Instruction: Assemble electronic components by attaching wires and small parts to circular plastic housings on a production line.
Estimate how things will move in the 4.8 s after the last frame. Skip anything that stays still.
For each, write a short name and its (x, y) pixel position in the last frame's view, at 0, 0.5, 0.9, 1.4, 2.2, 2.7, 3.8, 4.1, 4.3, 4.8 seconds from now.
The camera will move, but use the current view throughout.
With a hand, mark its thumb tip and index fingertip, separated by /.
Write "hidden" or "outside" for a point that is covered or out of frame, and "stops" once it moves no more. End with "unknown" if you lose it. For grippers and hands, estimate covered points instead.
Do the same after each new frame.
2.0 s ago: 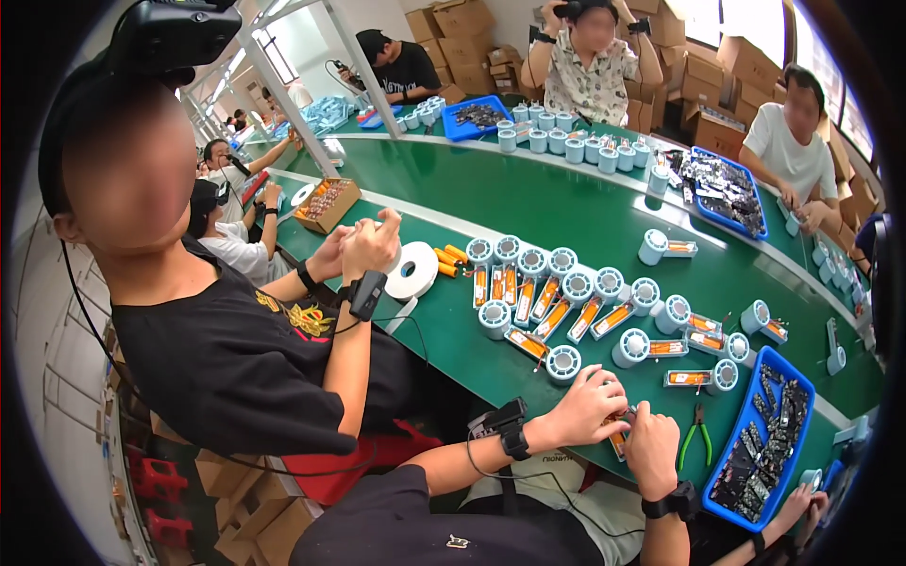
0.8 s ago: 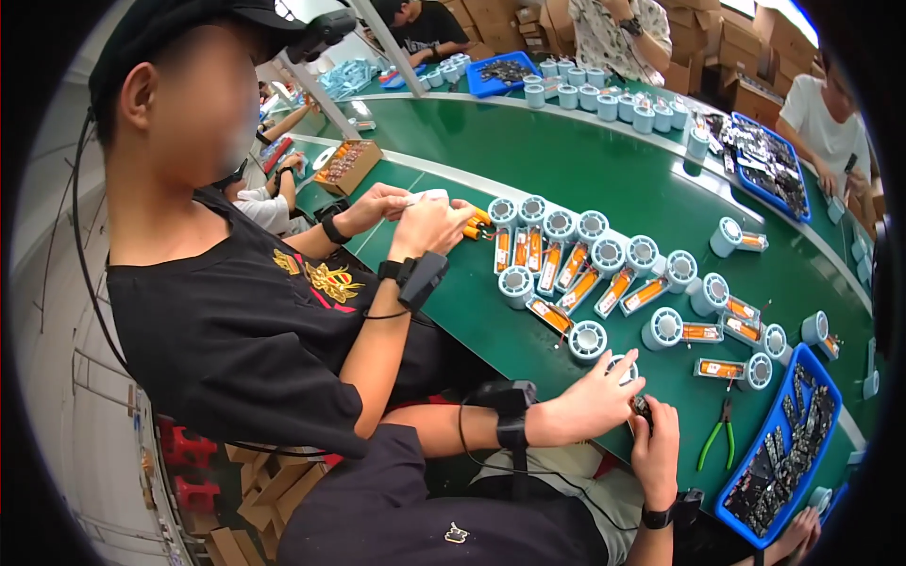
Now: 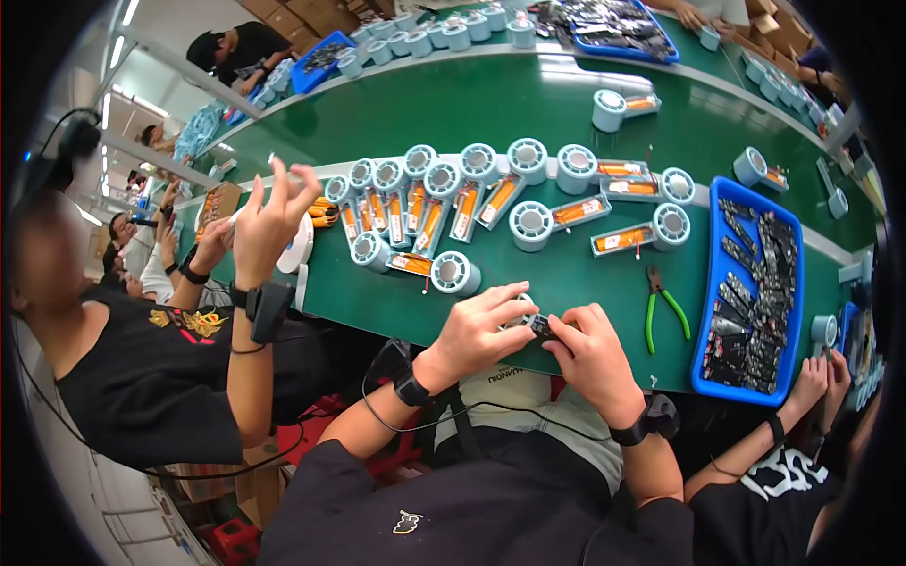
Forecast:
light blue fan housing with circuit board: (534, 321) (541, 324) (562, 325) (565, 326) (541, 323) (556, 303) (534, 102) stops
light blue fan housing with orange battery: (439, 269) (439, 269) (439, 269) (439, 269) (439, 269) (439, 269) (439, 269) (445, 271) (480, 327) (537, 311)
left hand: (525, 337)/(522, 330) (521, 335)/(529, 328) (537, 341)/(536, 335) (537, 337)/(540, 333) (532, 339)/(536, 335) (528, 313)/(535, 312) (415, 223)/(411, 198) (446, 293)/(452, 259) (479, 338)/(498, 299) (560, 319)/(541, 266)
right hand: (546, 345)/(547, 318) (562, 342)/(551, 319) (576, 343)/(565, 322) (593, 325)/(586, 308) (531, 350)/(582, 292) (569, 349)/(603, 298) (589, 336)/(588, 321) (581, 342)/(580, 330) (574, 338)/(575, 329) (734, 277)/(736, 268)

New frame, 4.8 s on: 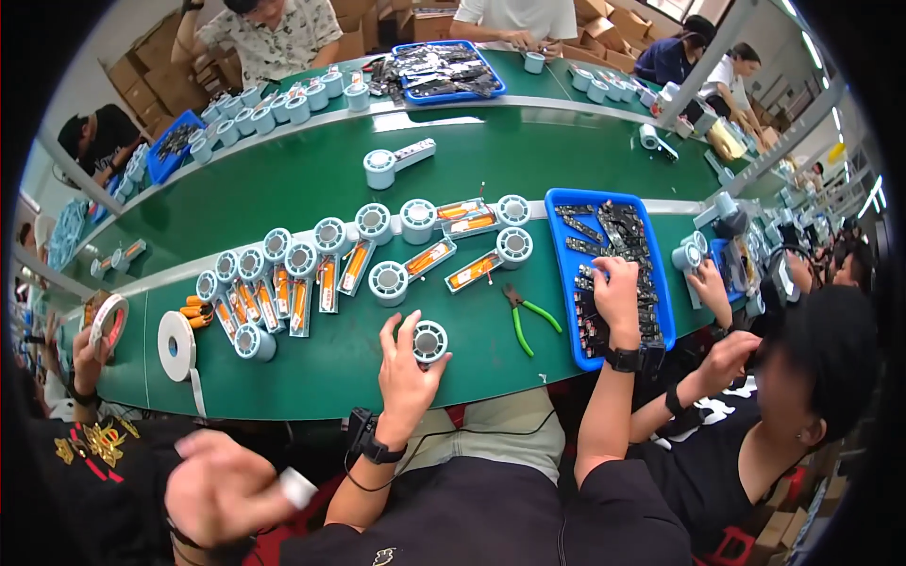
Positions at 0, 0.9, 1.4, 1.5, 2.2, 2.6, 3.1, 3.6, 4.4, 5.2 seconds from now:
light blue fan housing with orange battery: (425, 354) (399, 326) (427, 340) (427, 340) (427, 341) (427, 340) (424, 344) (426, 343) (429, 347) (430, 339)
small black circuit board: hidden (565, 287) (412, 385) (406, 391) (366, 376) (398, 358) (414, 350) (414, 360) (400, 342) (393, 343)
left hand: (448, 355)/(418, 313) (417, 327)/(385, 290) (401, 390)/(397, 360) (394, 386)/(390, 358) (380, 378)/(374, 351) (403, 371)/(403, 336) (419, 367)/(416, 332) (418, 372)/(419, 351) (410, 352)/(412, 335) (399, 346)/(395, 327)
right hand: (599, 270)/(599, 262) (566, 293)/(575, 291) (450, 392)/(453, 380) (433, 397)/(430, 386) (428, 359)/(431, 352) (438, 343)/(435, 341) (425, 354)/(426, 350) (425, 356)/(429, 353) (446, 344)/(449, 337) (434, 389)/(413, 385)

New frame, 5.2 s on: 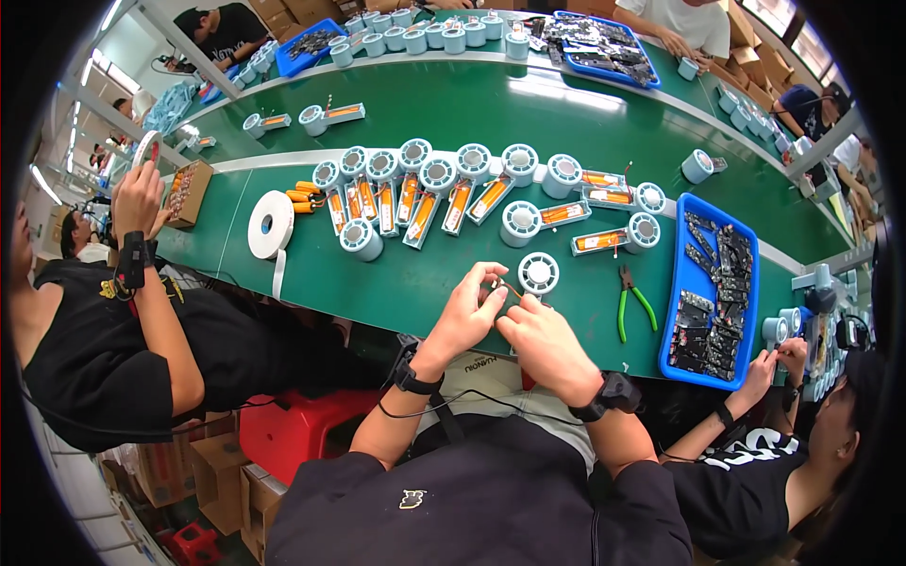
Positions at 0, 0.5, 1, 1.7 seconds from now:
left hand: (503, 289)/(504, 270) (511, 312)/(511, 288) (507, 310)/(506, 289) (526, 307)/(529, 282)
right hand: (523, 341)/(505, 330) (525, 297)/(523, 290) (520, 296)/(514, 273) (539, 292)/(535, 268)

